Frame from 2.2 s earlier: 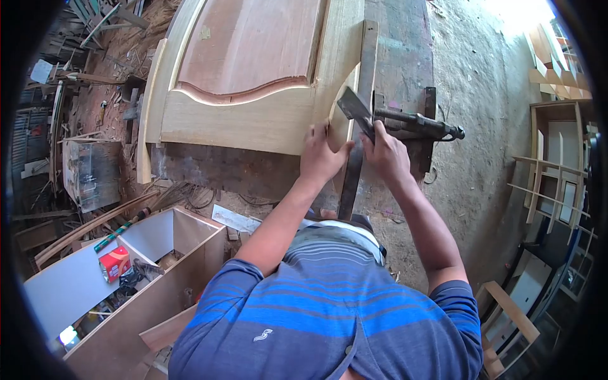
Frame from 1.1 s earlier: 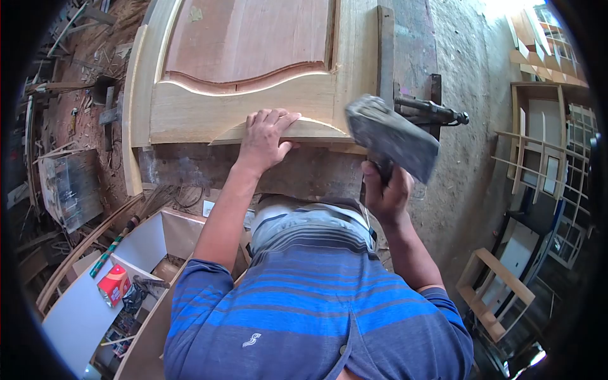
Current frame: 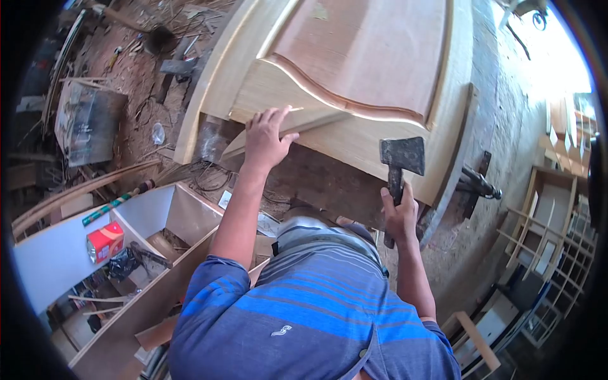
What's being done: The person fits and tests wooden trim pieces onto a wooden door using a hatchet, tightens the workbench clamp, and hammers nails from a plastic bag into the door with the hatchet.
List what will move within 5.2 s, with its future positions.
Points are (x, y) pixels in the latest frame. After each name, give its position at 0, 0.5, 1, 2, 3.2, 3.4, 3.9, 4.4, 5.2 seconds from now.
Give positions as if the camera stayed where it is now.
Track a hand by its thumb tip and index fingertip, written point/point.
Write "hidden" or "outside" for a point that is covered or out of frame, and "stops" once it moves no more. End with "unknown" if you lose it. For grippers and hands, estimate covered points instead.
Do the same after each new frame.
hatchet with dark steel head: (399, 165) (301, 99) (252, 54) (273, 78) (360, 102) (345, 105) (279, 80) (260, 52) (291, 70)
curved wooden block: (293, 123) (255, 87) (255, 87) (251, 95) stops
left hand: (295, 135)/(286, 108) (255, 108)/(232, 90) (252, 107)/(232, 91) (253, 122)/(233, 109) (228, 95)/(243, 107) (242, 117)/(238, 114) (248, 124)/(228, 105) stops
right hand: (384, 190)/(395, 183) (303, 132)/(313, 114) (258, 86)/(267, 70) (282, 106)/(297, 100) (339, 121)/(343, 128) (326, 125)/(332, 129) (270, 107)/(287, 100) (246, 83)/(261, 70) (261, 96)/(271, 86)

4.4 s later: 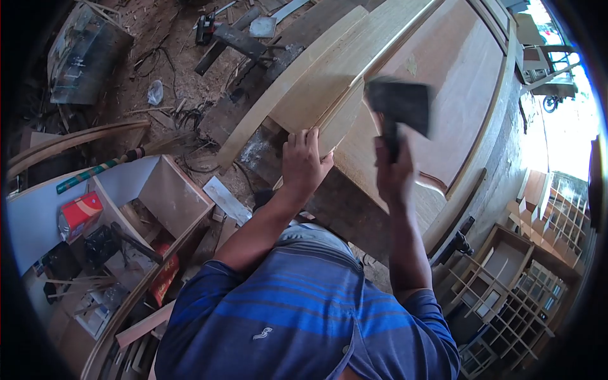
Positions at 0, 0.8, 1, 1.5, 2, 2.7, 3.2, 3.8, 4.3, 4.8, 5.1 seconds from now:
hatchet with dark steel head: (394, 112) (409, 143) (355, 121) (382, 68) (360, 53) (353, 52) (403, 157) (431, 188) stops
curved wooden block: (333, 125) (335, 122) (330, 118) (328, 84) (326, 83) (326, 69) (373, 125) (388, 146) stops
metal screw clamp crank handle: (462, 244) (462, 244) (462, 244) (462, 244) (462, 244) (462, 244) (462, 244) (462, 244) (456, 244) (458, 269) (466, 275)
left hand: (329, 155)/(315, 128) (329, 155)/(314, 129) (330, 150)/(313, 125) (327, 93)/(317, 70) (326, 87)/(313, 64) (328, 86)/(314, 64) (366, 149)/(362, 125) (435, 233)/(439, 223) (455, 243)/(466, 230) (456, 243)/(463, 231) (466, 257)/(474, 242)
right hand: (378, 142)/(389, 131) (372, 150)/(381, 143) (352, 148)/(365, 143) (366, 93)/(375, 98) (361, 73)/(374, 73) (354, 85)/(366, 87) (384, 178)/(387, 179) (430, 230)/(432, 228) (458, 246)/(457, 245) (465, 271)/(461, 260) (468, 291)/(468, 277)

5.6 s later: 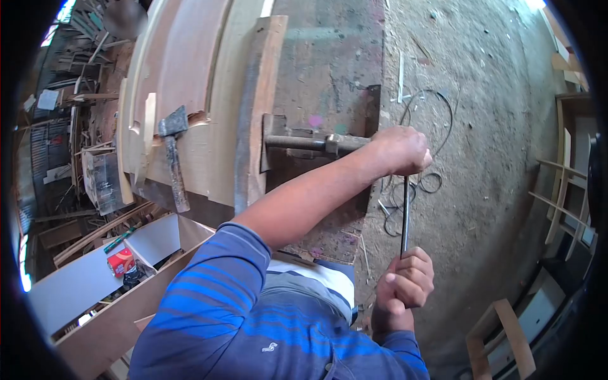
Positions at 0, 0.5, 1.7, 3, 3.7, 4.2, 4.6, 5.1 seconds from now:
metal screw clamp crank handle: (407, 218) (431, 191) (436, 127) (431, 119) (426, 114) (424, 108) (421, 110) (418, 115)
left hand: (426, 156)/(411, 157) (432, 147)/(417, 149) (419, 165)/(412, 155) (430, 148)/(408, 162) (423, 133)/(413, 149) (420, 136)/(409, 125) (412, 141)/(407, 126) (411, 141)/(405, 126)
right hand: (394, 307)/(392, 276) (502, 146)/(455, 169) (445, 13)/(443, 40) (426, 42)/(433, 61) (413, 52)/(423, 69) (411, 71)/(415, 76) (406, 72)/(416, 86) (406, 82)/(412, 89)

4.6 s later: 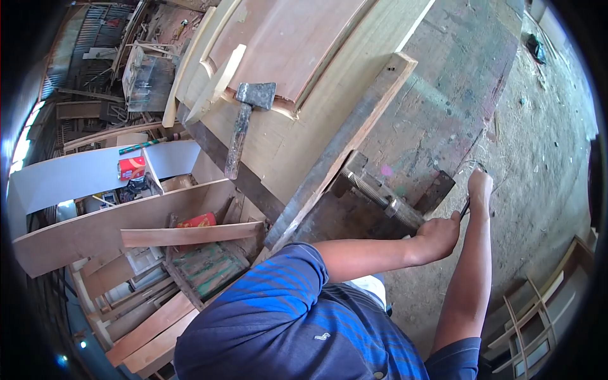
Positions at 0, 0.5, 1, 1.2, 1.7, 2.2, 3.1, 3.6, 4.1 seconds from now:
metal screw clamp crank handle: (465, 207) (460, 208) (473, 196) (486, 228) (445, 267) (446, 275) (454, 261) (448, 258) (456, 248)
left hand: (445, 235)/(448, 221) (443, 235)/(447, 219) (452, 235)/(453, 218) (456, 256)/(452, 244) (435, 263)/(435, 249) (429, 258)/(430, 250) (438, 253)/(430, 250) (439, 253)/(435, 248) (440, 248)/(432, 244)
right hand: (476, 166)/(475, 179) (470, 173)/(470, 179) (486, 167)/(481, 174) (514, 222)/(506, 229) (431, 326)/(420, 323) (452, 324)/(435, 320) (500, 276)/(473, 290) (495, 278)/(473, 285) (512, 250)/(489, 267)

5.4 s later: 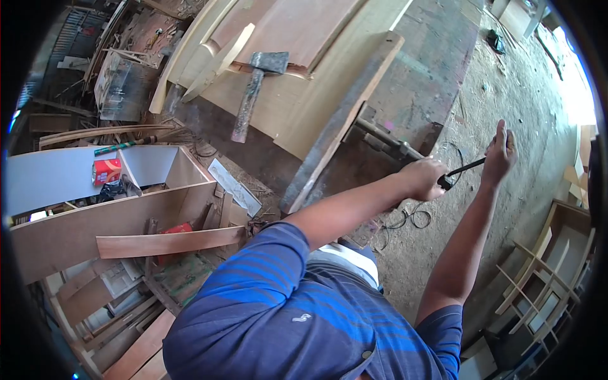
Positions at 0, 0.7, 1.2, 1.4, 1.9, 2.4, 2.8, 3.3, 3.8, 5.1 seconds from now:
hatchet with dark steel head: (259, 78) (259, 78) (260, 71) (262, 74) (231, 85) (168, 33) (181, 39) (181, 41) (181, 36) (199, 38)
curved wooden block: (219, 64) (224, 65) (227, 71) (208, 92) (196, 63) (201, 50) (199, 47) (199, 48) (198, 49) (207, 60)
metal screw clamp crank handle: (467, 167) (417, 146) stops
left hand: (442, 194)/(442, 173) (205, 76)/(202, 66) (197, 64)/(200, 64) (183, 88)/(184, 87) (181, 73)/(170, 61) (179, 65)/(169, 55) (179, 66)/(169, 55) (180, 66)/(170, 55) (176, 65)/(170, 54) (183, 74)/(178, 63)
right hand: (501, 121)/(495, 138) (293, 83)/(302, 82) (245, 88)/(267, 75) (251, 89)/(270, 78) (216, 106)/(226, 104) (161, 54)/(169, 49) (177, 58)/(184, 52) (179, 55)/(185, 49) (178, 52)/(187, 48) (192, 55)/(202, 52)

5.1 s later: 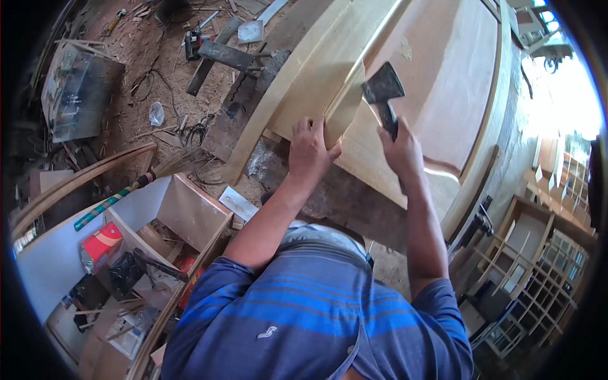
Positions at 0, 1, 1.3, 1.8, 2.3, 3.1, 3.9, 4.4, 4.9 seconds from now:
hatchet with dark steel head: (383, 95) (380, 161) (422, 230) (427, 261) (455, 241) (485, 250) (460, 221) (434, 261) (418, 240)
curved wooden block: (340, 109) (353, 120) (412, 195) (430, 223) (448, 215) (450, 212) (452, 215) (446, 210) (430, 195)
left hand: (337, 141)/(322, 115) (341, 155)/(330, 125) (385, 205)/(399, 186) (425, 213)/(443, 210) (433, 231)/(458, 199) (433, 231)/(461, 193) (439, 235)/(462, 192) (428, 210)/(451, 199) (403, 197)/(436, 182)
right hand: (381, 128)/(392, 128) (369, 189)/(376, 188) (402, 243)/(405, 241) (413, 268)/(413, 267) (443, 254)/(446, 252) (472, 252)/(479, 246) (447, 241)/(450, 240) (419, 265)/(414, 265) (419, 227)/(411, 224)

